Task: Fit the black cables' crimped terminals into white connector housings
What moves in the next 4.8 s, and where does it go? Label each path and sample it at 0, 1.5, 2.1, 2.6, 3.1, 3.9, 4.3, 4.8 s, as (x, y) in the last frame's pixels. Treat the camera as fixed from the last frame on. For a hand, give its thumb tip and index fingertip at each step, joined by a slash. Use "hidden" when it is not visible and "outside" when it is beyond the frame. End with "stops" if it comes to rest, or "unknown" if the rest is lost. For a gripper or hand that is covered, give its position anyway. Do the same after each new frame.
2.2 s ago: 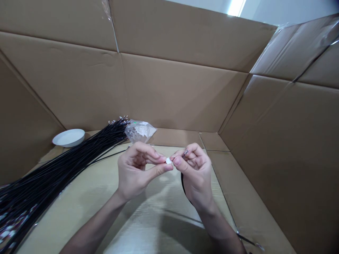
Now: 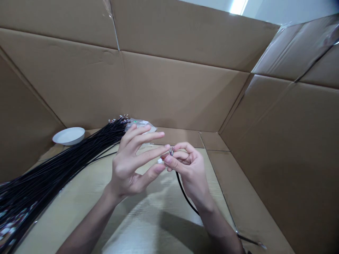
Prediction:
black cable with crimped terminals: (184, 194) (181, 180) (187, 182) (193, 194) (189, 186) (180, 180) (228, 224) (179, 196)
white connector housing: (160, 161) (166, 153) (170, 155) (171, 159) (169, 155) (168, 153) (169, 154) (166, 151)
left hand: (160, 164)/(172, 149) (167, 151)/(167, 155) (170, 149)/(157, 143) (172, 152)/(159, 149) (170, 149)/(155, 146) (170, 148)/(152, 152) (170, 149)/(152, 155) (168, 145)/(153, 147)
right hand: (164, 159)/(173, 153) (168, 153)/(173, 150) (174, 150)/(187, 143) (174, 161)/(188, 145) (171, 155)/(191, 147) (173, 157)/(197, 161) (173, 159)/(194, 168) (171, 152)/(188, 145)

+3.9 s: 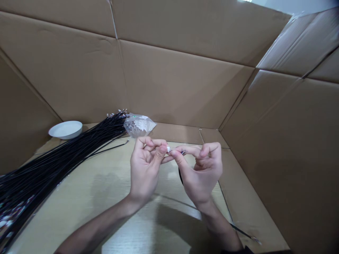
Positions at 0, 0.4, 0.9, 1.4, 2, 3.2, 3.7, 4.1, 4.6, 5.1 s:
black cable with crimped terminals: (181, 177) (231, 223) (180, 193) (183, 193) (185, 186) (191, 190) (186, 196) (187, 194) (188, 190) (190, 190)
left hand: (171, 143)/(152, 148) (171, 145)/(152, 151) (168, 141)/(152, 142) (169, 143)/(150, 147) (171, 141)/(151, 142) (172, 142)/(156, 142) (167, 142)/(158, 140) (162, 151)/(181, 145) (153, 151)/(176, 149) (164, 148)/(172, 153)
right hand: (173, 153)/(199, 158) (174, 155)/(196, 165) (172, 147)/(189, 141) (172, 150)/(196, 150) (170, 149)/(185, 140) (174, 149)/(190, 142) (170, 148)/(190, 142) (167, 149)/(185, 140) (168, 148)/(184, 137) (169, 156)/(180, 136)

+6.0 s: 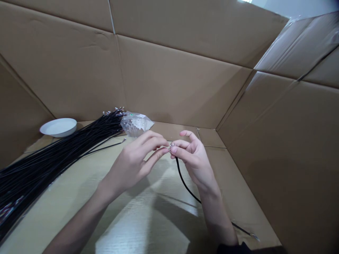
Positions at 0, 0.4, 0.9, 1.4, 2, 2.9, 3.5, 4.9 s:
black cable with crimped terminals: (187, 188) (187, 185) (186, 195) (187, 194) (190, 192) (190, 192) (190, 199) (186, 194)
white connector housing: (169, 149) (168, 151) (169, 151) (170, 151) (172, 154) (170, 155) (171, 158) (167, 150)
left hand: (166, 151)/(168, 149) (163, 150)/(165, 150) (167, 152)/(167, 156) (172, 149)/(164, 140) (175, 154)/(165, 140) (172, 153)/(162, 138) (172, 159)/(165, 143) (168, 150)/(154, 136)
right hand: (170, 149)/(181, 135) (169, 150)/(181, 133) (171, 153)/(190, 137) (173, 150)/(192, 138) (173, 156)/(194, 143) (177, 153)/(198, 149) (176, 160)/(199, 149) (172, 153)/(183, 135)

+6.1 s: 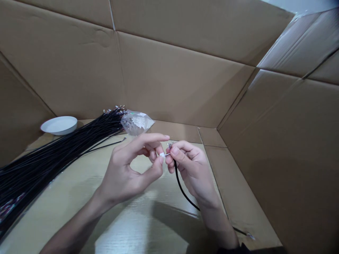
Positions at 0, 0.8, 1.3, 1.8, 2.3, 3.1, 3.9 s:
black cable with crimped terminals: (184, 194) (185, 194) (186, 193) (185, 194) (184, 184) (180, 197) (186, 194)
white connector housing: (162, 155) (164, 153) (164, 153) (164, 156) (166, 158) hidden (172, 152)
left hand: (162, 157)/(171, 141) (162, 157)/(171, 143) (162, 157)/(172, 146) (163, 157)/(167, 159) (167, 158)/(167, 159) (163, 153)/(165, 158) (173, 148)/(168, 150)
right hand: (169, 149)/(168, 156) (173, 148)/(168, 152) (172, 147)/(167, 152) (170, 152)/(171, 151) (169, 156)/(178, 155) (165, 159)/(174, 146) (174, 151)/(188, 142)

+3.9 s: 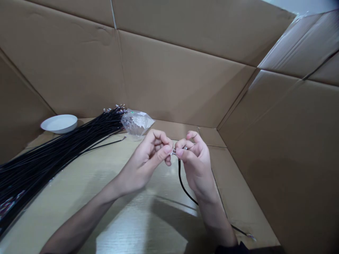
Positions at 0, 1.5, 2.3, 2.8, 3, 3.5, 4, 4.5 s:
white connector housing: (172, 151) (171, 150) (168, 148) (163, 142) (164, 144) (167, 146) (170, 154) (170, 154)
left hand: (173, 146)/(169, 148) (171, 144)/(156, 150) (170, 142)/(149, 142) (165, 140)/(161, 137) (166, 142)/(168, 140) (168, 142)/(166, 146) (174, 147)/(160, 146) (174, 147)/(159, 146)
right hand: (174, 150)/(188, 141) (173, 150)/(187, 143) (169, 155)/(190, 137) (166, 154)/(169, 153) (167, 153)/(170, 152) (167, 148)/(169, 149) (172, 157)/(177, 161) (170, 157)/(176, 160)

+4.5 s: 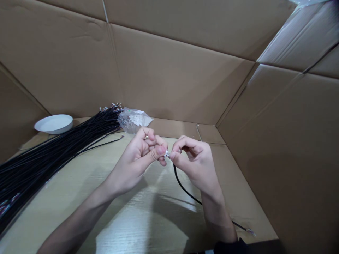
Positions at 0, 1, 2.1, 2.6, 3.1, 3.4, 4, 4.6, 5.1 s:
black cable with crimped terminals: (186, 191) (234, 217) (186, 187) (184, 186) (185, 183) (186, 182) (222, 203) (218, 198) (181, 170)
white connector housing: (166, 153) (165, 151) (164, 149) (167, 146) (162, 145) (160, 145) (160, 146) stops
left hand: (170, 146)/(155, 145) (170, 143)/(147, 144) (168, 142)/(145, 139) (166, 147)/(145, 138) (168, 149)/(151, 122) (164, 147)/(153, 124) (165, 151)/(157, 132) (157, 151)/(169, 145) (158, 152)/(170, 144)
right hand: (166, 156)/(173, 160) (167, 152)/(170, 159) (165, 153)/(168, 159) (170, 142)/(173, 146) (166, 148)/(168, 144) (167, 154)/(172, 145) (167, 151)/(169, 147) (165, 152)/(165, 146) (164, 149)/(164, 147)

